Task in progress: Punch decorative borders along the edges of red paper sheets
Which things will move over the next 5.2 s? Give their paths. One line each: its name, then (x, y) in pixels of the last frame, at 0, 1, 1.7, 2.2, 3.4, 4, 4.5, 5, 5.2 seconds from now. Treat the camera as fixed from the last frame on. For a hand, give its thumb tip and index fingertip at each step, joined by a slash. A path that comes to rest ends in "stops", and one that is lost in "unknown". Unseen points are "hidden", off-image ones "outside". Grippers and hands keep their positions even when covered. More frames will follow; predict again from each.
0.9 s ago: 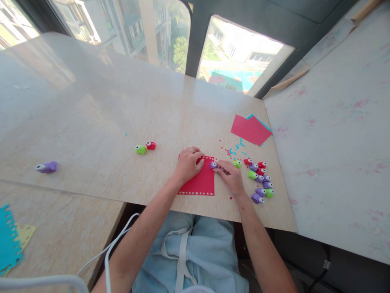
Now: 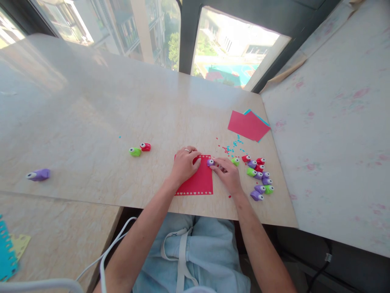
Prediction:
right hand: (212, 165)/(210, 159) (214, 167)/(212, 162) (213, 164)/(211, 158) (213, 163)/(210, 157) (213, 165)/(211, 159) (217, 160)/(218, 163) (212, 156)/(221, 164) stops

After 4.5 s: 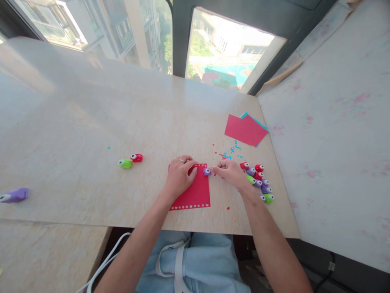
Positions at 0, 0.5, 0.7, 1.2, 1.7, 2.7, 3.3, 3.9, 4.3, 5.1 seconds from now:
purple craft punch: (207, 172) (207, 173) (207, 174) (207, 173) (207, 172) (208, 174) (215, 173) (218, 171) (170, 163) (130, 175)
right hand: (208, 167)/(218, 174) (206, 169)/(217, 175) (206, 169)/(217, 175) (205, 170)/(216, 175) (207, 170)/(215, 175) (216, 168)/(216, 175) (213, 175)/(212, 168) (216, 174)/(217, 167) (168, 167)/(168, 160) (132, 178)/(127, 176)

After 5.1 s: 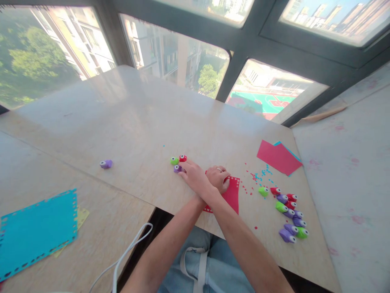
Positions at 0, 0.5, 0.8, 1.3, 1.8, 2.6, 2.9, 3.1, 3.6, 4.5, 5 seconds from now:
purple craft punch: (287, 236) (287, 236) (287, 236) (287, 236) (287, 236) (287, 236) (287, 236) (287, 236) (287, 236) (289, 234) (276, 228)
right hand: (179, 172)/(176, 169) (207, 195)/(200, 193) (209, 207)/(203, 207) (255, 214)/(249, 212) (270, 195)/(270, 186) (281, 195)/(280, 188) (274, 190)/(273, 185) (273, 190)/(271, 185) (284, 202)/(283, 193) (300, 239)/(296, 229) (277, 232)/(276, 221)

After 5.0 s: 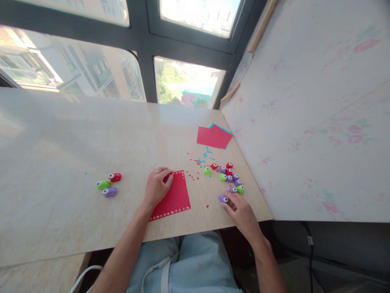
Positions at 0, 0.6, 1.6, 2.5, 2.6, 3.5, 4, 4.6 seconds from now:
purple craft punch: (224, 199) (206, 193) (191, 177) (190, 178) (190, 178) (186, 181) stops
right hand: (223, 202)/(221, 193) (207, 196)/(201, 189) (188, 180)/(187, 175) (188, 180)/(186, 176) (188, 180)/(186, 176) (185, 185)/(183, 179) stops

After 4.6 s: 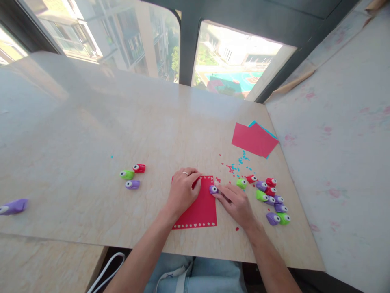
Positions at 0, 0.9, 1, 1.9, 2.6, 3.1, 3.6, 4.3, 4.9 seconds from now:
right hand: (217, 194)/(212, 185) (220, 192)/(222, 186) (218, 194)/(220, 188) (215, 195)/(214, 186) (215, 195)/(213, 186) (215, 196)/(213, 186) (216, 187)/(221, 192) (214, 187)/(227, 197) (214, 187)/(225, 199)

